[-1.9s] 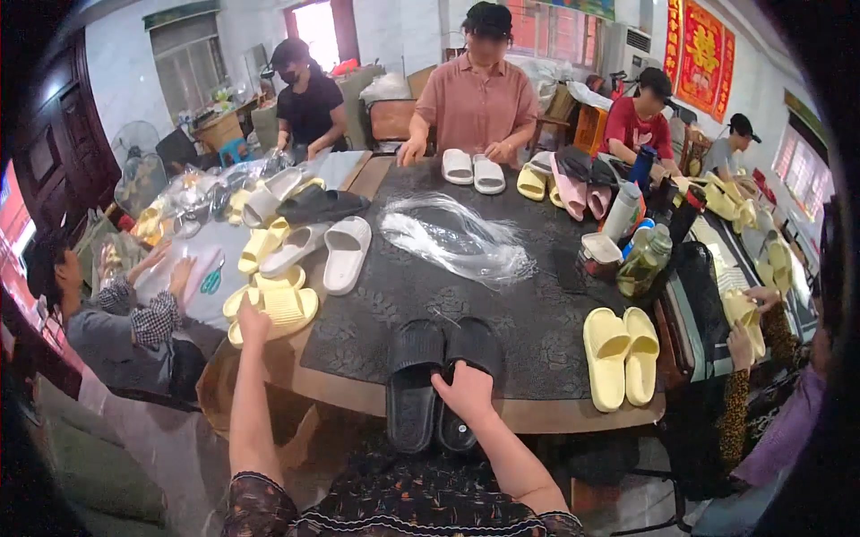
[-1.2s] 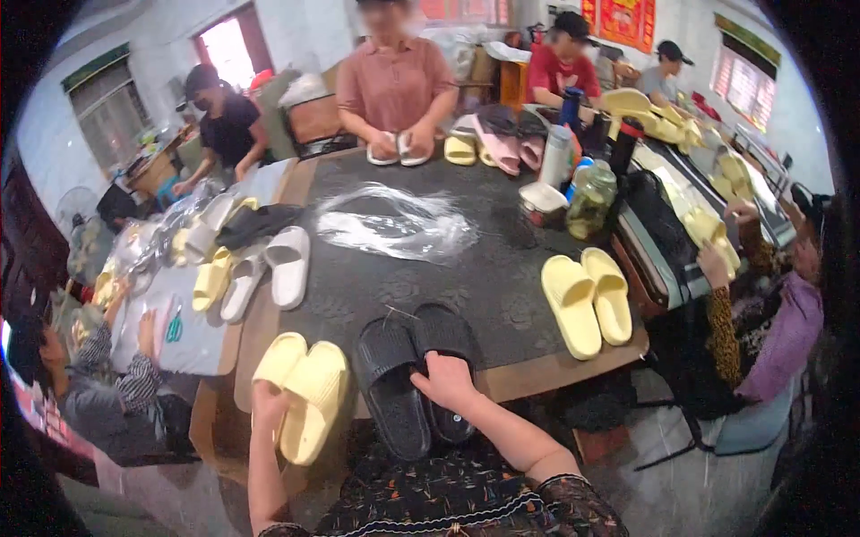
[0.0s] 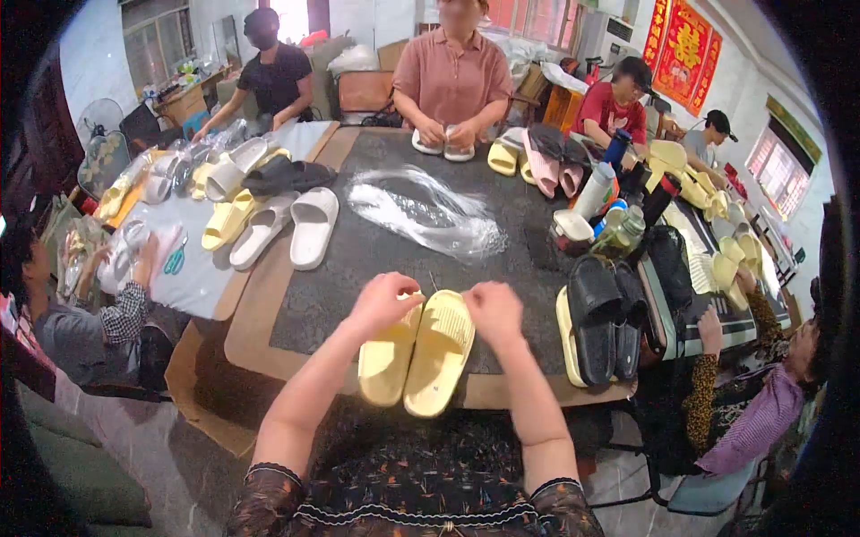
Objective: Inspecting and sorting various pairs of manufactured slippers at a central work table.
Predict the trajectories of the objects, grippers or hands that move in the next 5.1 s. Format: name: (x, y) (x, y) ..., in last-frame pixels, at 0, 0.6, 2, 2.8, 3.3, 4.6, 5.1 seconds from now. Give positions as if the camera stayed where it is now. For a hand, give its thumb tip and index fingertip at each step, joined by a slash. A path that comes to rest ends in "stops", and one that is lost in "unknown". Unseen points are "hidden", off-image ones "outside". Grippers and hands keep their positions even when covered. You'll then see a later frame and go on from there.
right hand: (467, 296)/(475, 299) (439, 289)/(442, 291) (436, 295)/(436, 292) (438, 292)/(441, 287) stops

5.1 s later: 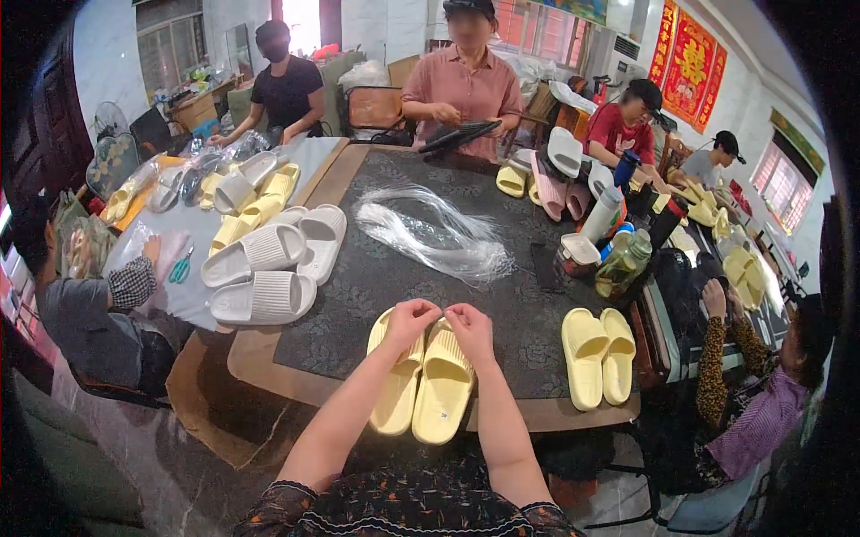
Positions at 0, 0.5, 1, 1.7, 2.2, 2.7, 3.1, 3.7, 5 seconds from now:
left hand: (437, 310)/(436, 309) (433, 307)/(433, 305) (436, 308)/(436, 308) (434, 306)/(434, 306) (432, 306)/(432, 307) (433, 306)/(433, 305) (434, 309)/(434, 309) (430, 300)/(431, 301) (263, 287)/(257, 282)
right hand: (452, 313)/(454, 313) (453, 312)/(454, 312) (453, 311)/(455, 310) (455, 311)/(456, 311) (448, 315)/(451, 314) (455, 311)/(457, 312) (451, 313)/(453, 313) (450, 336)/(454, 336) (409, 365)/(426, 367)

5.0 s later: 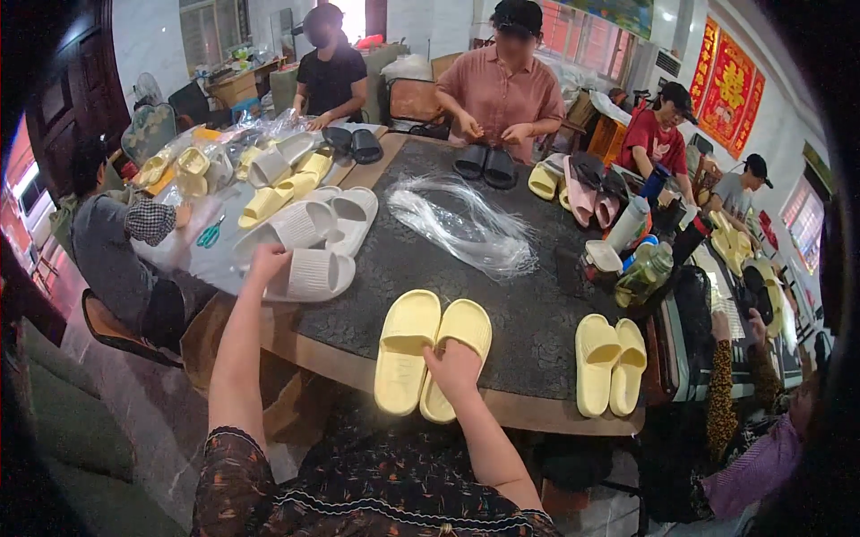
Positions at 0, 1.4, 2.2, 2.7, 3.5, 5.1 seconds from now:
pair of yellow slippers: (431, 356) (618, 350) (608, 356) (608, 356) (608, 356) hidden
pair of light grey slippers: (296, 255) (448, 361) (434, 354) (436, 337) stops
left hand: (294, 255)/(289, 250) (420, 347)/(425, 336) (440, 349)/(437, 344) (454, 293)/(457, 291) (454, 303)/(451, 299) (456, 306)/(454, 306)
right hand: (426, 347)/(442, 352) (601, 358)/(617, 358) (469, 348)/(467, 341) (471, 300)/(466, 303) (475, 305)/(475, 304) (485, 301)/(484, 302)

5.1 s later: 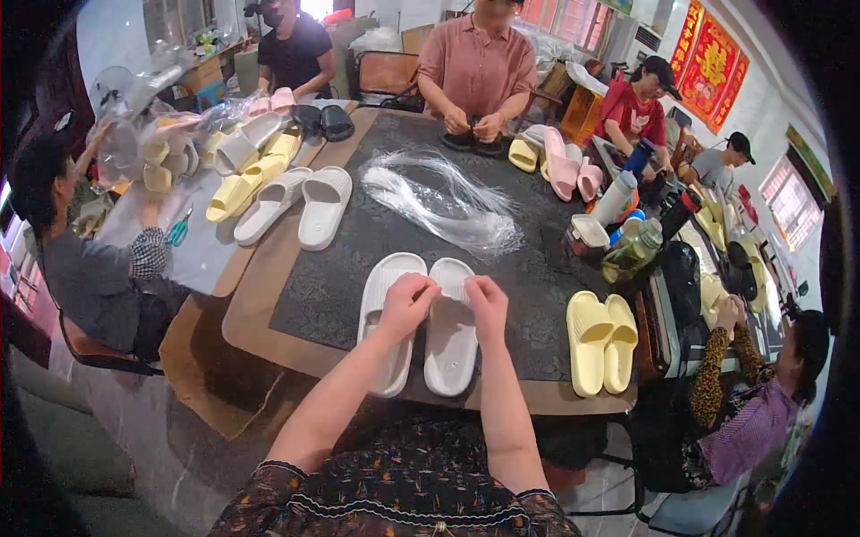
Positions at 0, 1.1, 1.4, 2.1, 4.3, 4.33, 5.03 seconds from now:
left hand: (438, 292)/(436, 291) (437, 294)/(434, 293) (439, 293)/(436, 292) (438, 293)/(435, 291) (429, 280)/(433, 283) (429, 279)/(432, 282) (328, 246)/(312, 225)
right hand: (468, 283)/(467, 284) (457, 290)/(457, 288) (470, 283)/(469, 283) (469, 284)/(467, 283) (416, 324)/(439, 322) stops

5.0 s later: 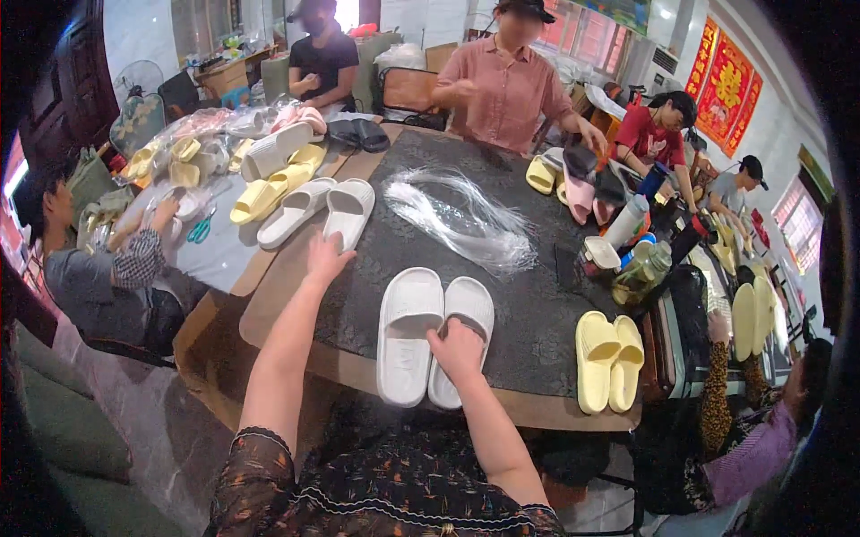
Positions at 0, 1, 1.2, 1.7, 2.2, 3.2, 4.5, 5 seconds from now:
pair of light grey slippers: (434, 336) (589, 336) (621, 341) (619, 331) stops
light grey slipper: (345, 217) (445, 329) (445, 329) (445, 329) (452, 350) (467, 368) stops
light grey slipper: (296, 212) (296, 212) (296, 212) (356, 267) (399, 324) (416, 349) stops
left hand: (351, 254)/(336, 233) (427, 405)/(430, 375) (402, 328)/(396, 293) (350, 271)/(334, 250) (387, 334)/(368, 308) (390, 376)/(381, 337) (457, 290)/(454, 287) (459, 291)/(457, 287)
right hand: (431, 331)/(448, 332) (603, 345)/(613, 341) (632, 341)/(640, 342) (475, 347)/(501, 324) (467, 371)/(489, 344) (455, 303)/(456, 303) (479, 290)/(480, 293) (473, 293)/(475, 294)

